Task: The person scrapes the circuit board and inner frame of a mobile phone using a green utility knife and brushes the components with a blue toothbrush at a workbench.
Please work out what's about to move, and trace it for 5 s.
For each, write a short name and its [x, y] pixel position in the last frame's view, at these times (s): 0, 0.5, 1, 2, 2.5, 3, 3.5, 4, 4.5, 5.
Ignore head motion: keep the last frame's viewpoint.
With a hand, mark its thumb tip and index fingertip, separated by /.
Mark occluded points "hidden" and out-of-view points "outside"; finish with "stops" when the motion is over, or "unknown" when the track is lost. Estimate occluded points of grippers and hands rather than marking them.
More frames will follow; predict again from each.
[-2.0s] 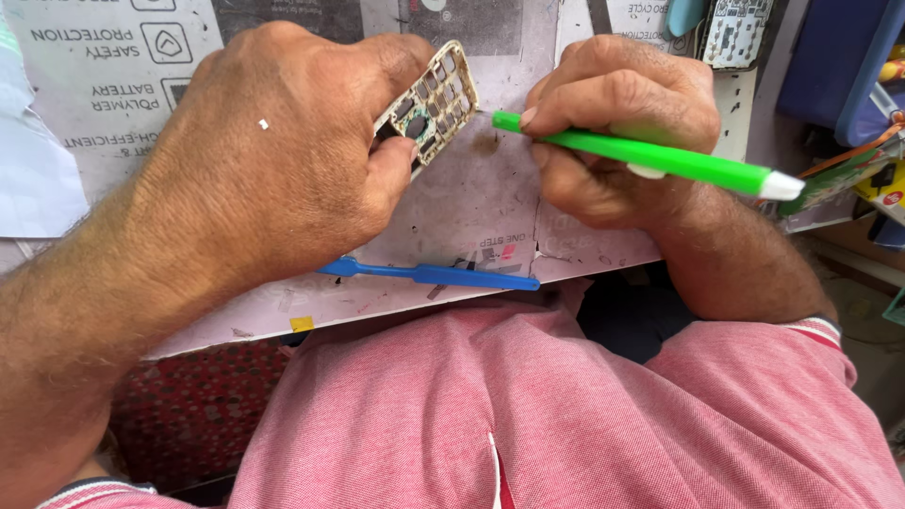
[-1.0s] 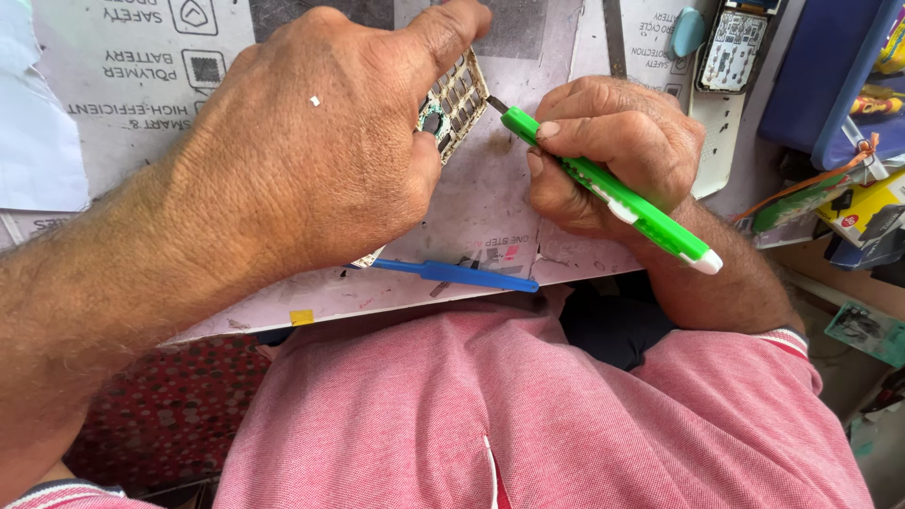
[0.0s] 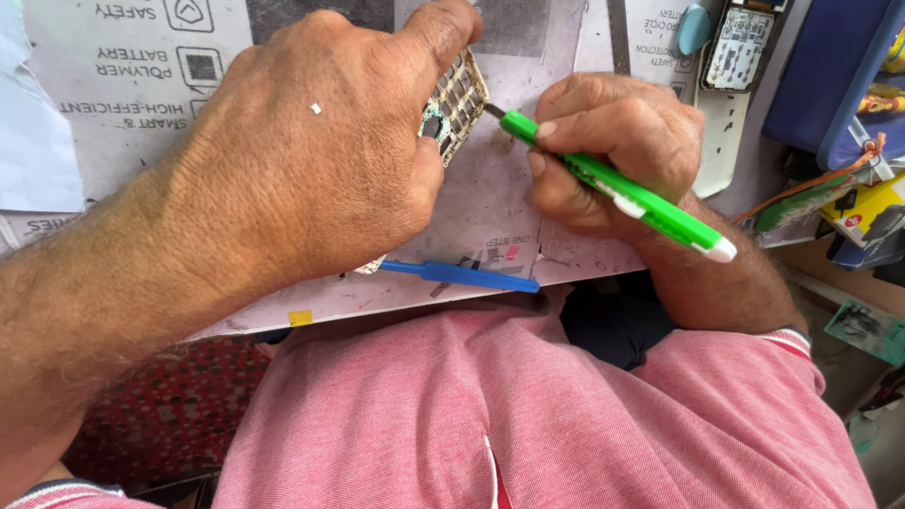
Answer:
white phone front frame: [443, 124] [444, 127] [441, 129] [435, 149] [436, 149] [432, 149] [435, 150] [435, 152] stops
green utility knife: [608, 182] [617, 174] [622, 168] [589, 216] [611, 193] [581, 224] [596, 221] [603, 211] [618, 211] [627, 186]
left hand: [412, 135]/[461, 9] [420, 127]/[469, 19] [412, 132]/[475, 30] [417, 139]/[469, 37] [421, 137]/[470, 44] [413, 143]/[469, 44] [406, 149]/[468, 48] [408, 153]/[475, 49] [411, 148]/[479, 56] [424, 145]/[479, 61]
right hand: [519, 129]/[557, 120] [528, 127]/[558, 115] [529, 133]/[556, 121] [506, 179]/[506, 179] [517, 157]/[537, 146] [512, 209]/[509, 190] [521, 194]/[511, 188] [514, 179]/[515, 171] [515, 179]/[529, 166] [514, 170]/[542, 148]

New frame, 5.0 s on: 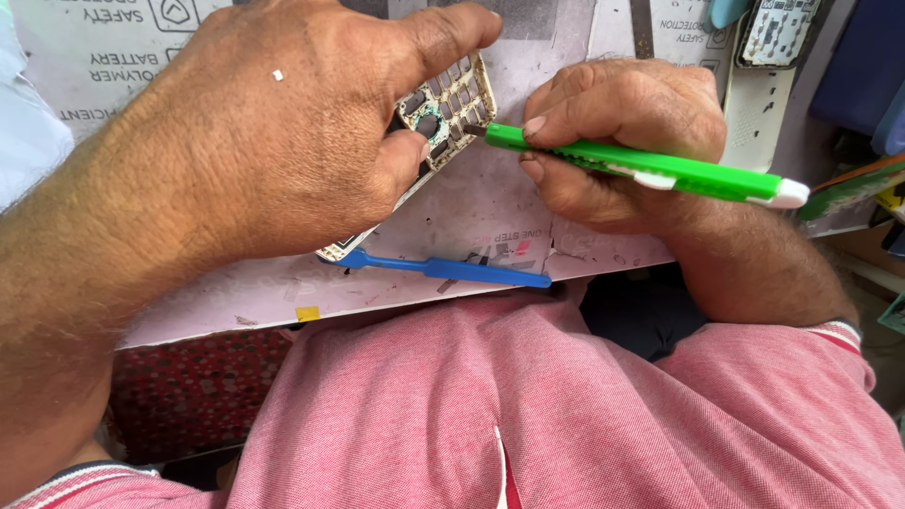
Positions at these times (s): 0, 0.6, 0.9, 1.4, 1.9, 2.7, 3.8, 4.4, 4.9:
green utility knife: [639, 163] [629, 178] [633, 182] [643, 185] [640, 151] [632, 147] [636, 154] [653, 129] [638, 155]
left hand: [421, 122]/[478, 28] [406, 134]/[464, 39] [414, 129]/[473, 30] [403, 137]/[459, 33] [413, 144]/[470, 40] [409, 147]/[465, 43] [407, 143]/[462, 43] [425, 150]/[400, 66] [429, 154]/[414, 93]
right hand: [517, 147]/[545, 123] [515, 154]/[543, 135] [520, 154]/[548, 135] [528, 154]/[553, 139] [521, 122]/[554, 100] [521, 129]/[558, 97] [518, 132]/[547, 107] [536, 106]/[568, 78] [519, 127]/[551, 108]

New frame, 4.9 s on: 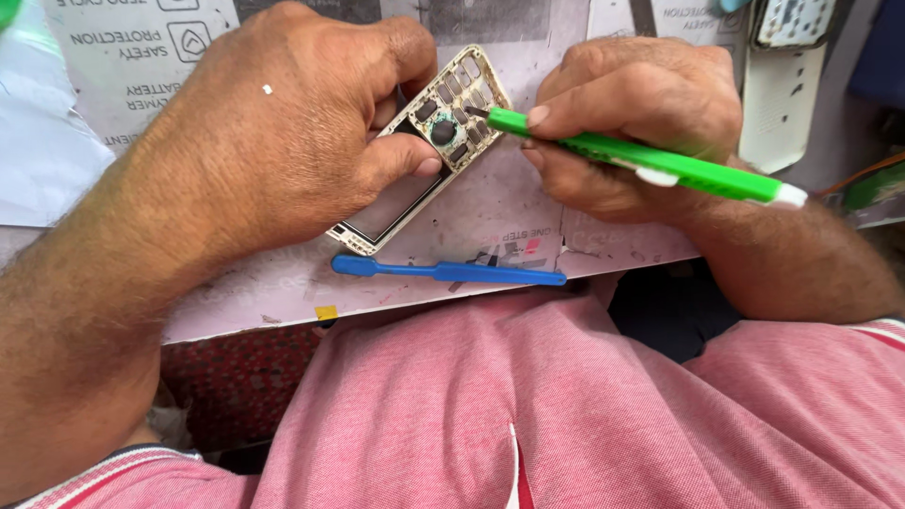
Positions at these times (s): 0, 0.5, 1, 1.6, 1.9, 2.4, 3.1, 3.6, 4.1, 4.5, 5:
white phone front frame: [427, 144] [432, 142] [437, 144] [443, 121] [432, 110] stops
green utility knife: [639, 156] [621, 179] [637, 192] [643, 177] [616, 165] [590, 165] [591, 158] [581, 160] [575, 173] [573, 183] [587, 165]
left hand: [434, 159]/[419, 101] [437, 164]/[416, 99] [445, 166]/[424, 101] [441, 119]/[422, 95] [424, 116]/[416, 68] [422, 113]/[430, 31] [423, 115]/[434, 48] [427, 114]/[434, 40] [430, 116]/[433, 43] stops
right hand: [520, 130]/[547, 112] [507, 162]/[529, 143] [527, 169]/[543, 154] [556, 154]/[558, 132] [538, 148]/[555, 118] [519, 148]/[539, 123] [513, 142]/[529, 123] [514, 151]/[529, 118] [507, 149]/[523, 128] [515, 148]/[533, 132] [508, 153]/[521, 138]

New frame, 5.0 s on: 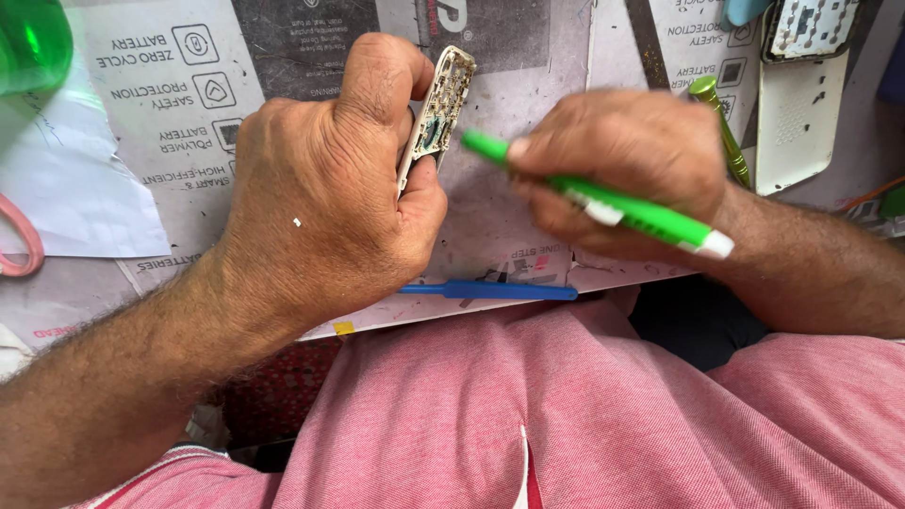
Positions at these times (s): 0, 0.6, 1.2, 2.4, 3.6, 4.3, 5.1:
white phone front frame: [427, 137] [429, 141] [425, 143] [429, 143] [441, 149] stops
green utility knife: [590, 194] [602, 205] [631, 191] [625, 171] [649, 189] [602, 183] [586, 171]
left hand: [427, 148]/[420, 81] [424, 153]/[417, 82] [411, 141]/[418, 70] [419, 142]/[433, 50] [439, 150]/[445, 63] [445, 153]/[444, 83] [443, 150]/[446, 80]
right hand: [508, 178]/[519, 167] [518, 183]/[525, 164] [536, 160]/[557, 143] [544, 155]/[570, 131] [555, 160]/[578, 140] [535, 171]/[547, 143] [521, 166]/[534, 133]

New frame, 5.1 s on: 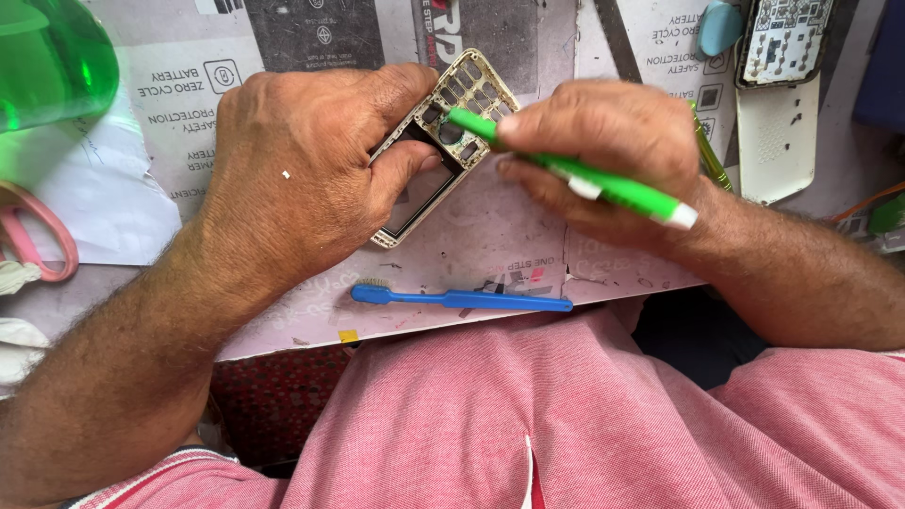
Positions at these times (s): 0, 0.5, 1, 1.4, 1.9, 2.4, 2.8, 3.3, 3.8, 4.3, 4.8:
white phone front frame: [438, 147] [441, 144] [444, 140] [434, 141] [487, 116] [477, 104] [495, 102] [507, 162] [479, 152] [469, 126] [467, 123]
green utility knife: [564, 164] [593, 154] [603, 196] [565, 201] [731, 120] [619, 156] [633, 154] [667, 124] [730, 100] [652, 217] [608, 233]
left hand: [435, 149]/[436, 86] [440, 148]/[441, 88] [429, 156]/[424, 128] [409, 164]/[430, 104] [421, 127]/[447, 119] [460, 143]/[464, 120] [452, 142]/[469, 129] [455, 233]/[427, 186] [459, 192]/[473, 145] [437, 143]/[476, 104] unknown
right hand: [507, 163]/[514, 129] [521, 148]/[536, 120] [539, 197]/[550, 149] [502, 183]/[500, 163] [629, 155]/[666, 62] [529, 205]/[566, 126] [549, 165]/[593, 120] [580, 122]/[599, 99] [650, 111]/[664, 41] [580, 185]/[595, 179] [580, 227]/[588, 234]

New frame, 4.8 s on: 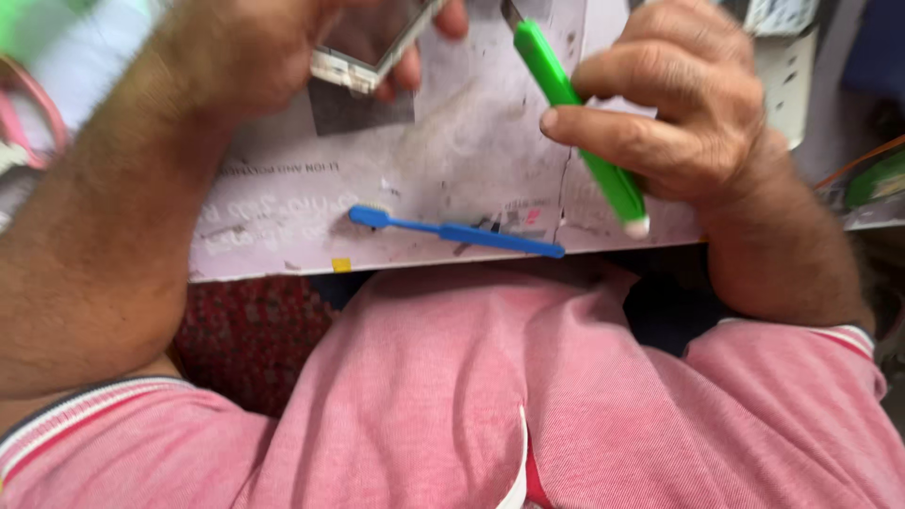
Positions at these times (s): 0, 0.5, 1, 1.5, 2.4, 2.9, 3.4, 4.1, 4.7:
white phone front frame: [454, 14] [451, 8] [461, 4] [465, 3] [468, 5] [472, 1] [471, 2] [472, 7] [468, 12]
green utility knife: [575, 124] [617, 102] [622, 88] [613, 75] [595, 91] [608, 91] [608, 83] [595, 99] [593, 104]
right hand: [552, 127]/[556, 117] [580, 80]/[596, 53] [585, 72]/[604, 30] [584, 60]/[610, 20] [580, 72]/[595, 30] [585, 77]/[599, 41] [584, 74]/[594, 35] [583, 84]/[592, 51] [569, 88]/[582, 58]

